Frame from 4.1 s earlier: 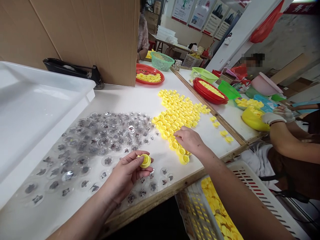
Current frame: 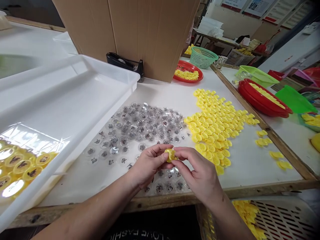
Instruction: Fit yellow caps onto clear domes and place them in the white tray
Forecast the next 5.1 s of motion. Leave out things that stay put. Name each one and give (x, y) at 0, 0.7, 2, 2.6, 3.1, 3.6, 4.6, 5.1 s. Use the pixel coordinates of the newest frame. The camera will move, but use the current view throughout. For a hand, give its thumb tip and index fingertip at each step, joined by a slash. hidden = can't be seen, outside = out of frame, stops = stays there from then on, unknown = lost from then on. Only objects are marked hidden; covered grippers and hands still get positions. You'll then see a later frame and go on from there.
yellow cap: (170, 155) (173, 159) (172, 160) (38, 138) hidden hidden hidden hidden
clear printed dome: (172, 155) (176, 160) (171, 162) (33, 139) hidden hidden hidden hidden
yellow cap: hidden hidden hidden hidden hidden (202, 146) (145, 142) (152, 148)
clear printed dome: hidden hidden hidden hidden hidden hidden (164, 151) (171, 152)
left hand: (174, 154)/(173, 148) (178, 160)/(175, 154) (175, 169)/(175, 162) (31, 142)/(40, 134) (35, 145)/(46, 144) (137, 169)/(140, 157) (140, 138)/(147, 135) (148, 144)/(153, 139)
right hand: (179, 160)/(174, 156) (177, 163)/(175, 160) (174, 167)/(173, 161) unknown

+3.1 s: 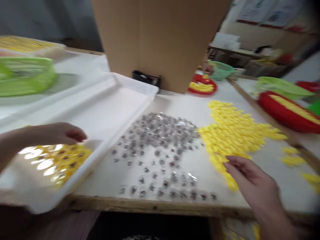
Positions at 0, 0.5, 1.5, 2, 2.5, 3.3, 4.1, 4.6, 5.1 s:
yellow cap: hidden (219, 159) (163, 148) (170, 154) (174, 160) (176, 163) (175, 162) (78, 132) hidden
clear printed dome: hidden hidden (180, 159) (188, 159) (175, 160) (177, 164) (175, 163) (78, 132) hidden
left hand: (81, 142)/(87, 142) (160, 170)/(161, 161) (159, 144)/(165, 142) (167, 150)/(171, 146) (174, 155)/(176, 154) (176, 159)/(181, 161) (177, 168)/(175, 161) (78, 133)/(82, 130) (76, 137)/(83, 139)
right hand: (228, 165)/(228, 160) (221, 161)/(223, 159) (180, 163)/(180, 162) (187, 165)/(186, 156) (174, 165)/(173, 154) (174, 165)/(174, 165) (181, 165)/(180, 158) (183, 163)/(185, 152) (197, 158)/(196, 153)

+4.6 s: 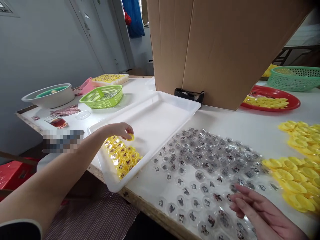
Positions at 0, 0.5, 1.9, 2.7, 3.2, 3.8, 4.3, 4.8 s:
yellow cap: hidden hidden outside (227, 197) (225, 198) (228, 203) stops
left hand: (131, 138)/(132, 136) (129, 141)/(132, 143) outside/(315, 233) (230, 208)/(227, 196) (226, 208)/(225, 202) (229, 212)/(229, 207) (231, 211)/(231, 206) (232, 211)/(234, 206)
right hand: (236, 200)/(238, 186) (261, 201)/(259, 194) unknown

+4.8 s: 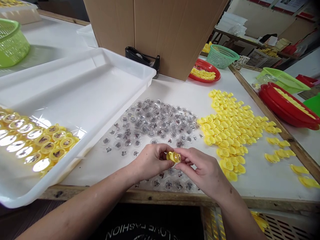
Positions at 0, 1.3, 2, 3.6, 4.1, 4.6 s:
yellow cap: (174, 157) (173, 157) (171, 155) (47, 121) hidden hidden
clear printed dome: (176, 157) (175, 158) (172, 156) (47, 121) hidden hidden
left hand: (176, 164)/(178, 159) (172, 162)/(175, 150) (175, 159)/(171, 145) (44, 123)/(51, 123) unknown

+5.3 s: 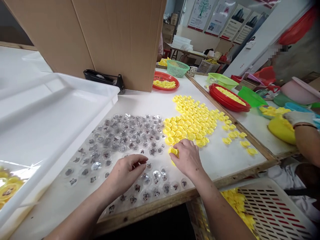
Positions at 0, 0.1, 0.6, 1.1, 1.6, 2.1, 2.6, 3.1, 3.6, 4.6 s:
yellow cap: (173, 151) (169, 151) (138, 154) (138, 156) (136, 153) (138, 156) (142, 159) (141, 161) (141, 161) (138, 156)
clear printed dome: hidden hidden hidden hidden (156, 163) (147, 155) (143, 159) (143, 161) (143, 161) (138, 157)
left hand: (147, 164)/(149, 161) (146, 160)/(147, 157) (137, 152)/(140, 149) (138, 153)/(141, 151) (134, 152)/(137, 149) (139, 154)/(141, 149) (141, 158)/(146, 149) (144, 163)/(147, 150) (143, 161)/(145, 155) (141, 158)/(144, 152)
right hand: (173, 152)/(174, 150) (168, 153)/(168, 150) (161, 154)/(157, 149) (167, 153)/(163, 150) (157, 165)/(158, 166) (151, 157)/(147, 152) (145, 161)/(140, 155) (147, 164)/(141, 158) (147, 164)/(142, 157) (143, 159)/(141, 152)

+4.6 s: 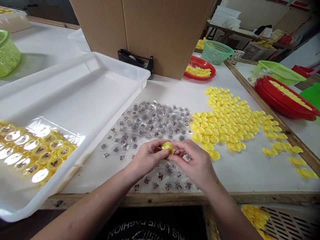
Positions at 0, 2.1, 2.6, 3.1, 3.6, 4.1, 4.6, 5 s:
yellow cap: (214, 155) (214, 155) (214, 155) (214, 155) (214, 155) (214, 155) (214, 155) (204, 162)
clear printed dome: hidden hidden hidden hidden (154, 159) (165, 160) (209, 160) (219, 164)
left hand: (172, 151)/(173, 145) (28, 125)/(39, 121) (143, 168)/(145, 167) (149, 173)/(151, 165) (147, 171)/(150, 165) (162, 160)/(163, 159) (197, 153)/(195, 153) (202, 166)/(202, 161)
right hand: (173, 152)/(171, 145) (169, 161)/(162, 159) (170, 164)/(167, 171) (166, 168)/(163, 171) (158, 162)/(156, 164) (171, 159)/(172, 164) (212, 155)/(212, 158) (222, 160)/(221, 163)

